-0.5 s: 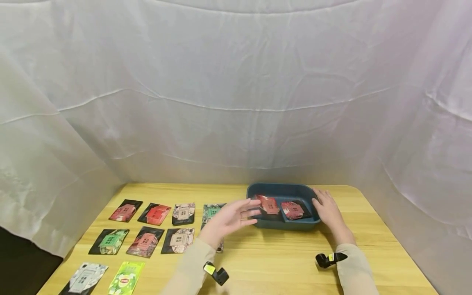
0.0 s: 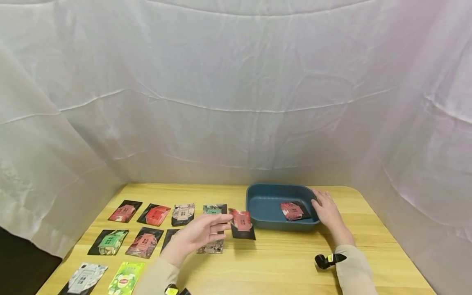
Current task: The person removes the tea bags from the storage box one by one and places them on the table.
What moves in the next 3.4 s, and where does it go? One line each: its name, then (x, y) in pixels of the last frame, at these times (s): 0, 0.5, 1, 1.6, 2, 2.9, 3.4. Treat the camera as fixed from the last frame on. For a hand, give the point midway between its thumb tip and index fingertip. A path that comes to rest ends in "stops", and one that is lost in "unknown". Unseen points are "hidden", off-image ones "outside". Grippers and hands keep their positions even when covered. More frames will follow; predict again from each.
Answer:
red and black tea bag: (242, 224) (209, 250) (178, 273) (166, 276) stops
left hand: (228, 216) (195, 242) (166, 260) (155, 264) (152, 260) (167, 220) unknown

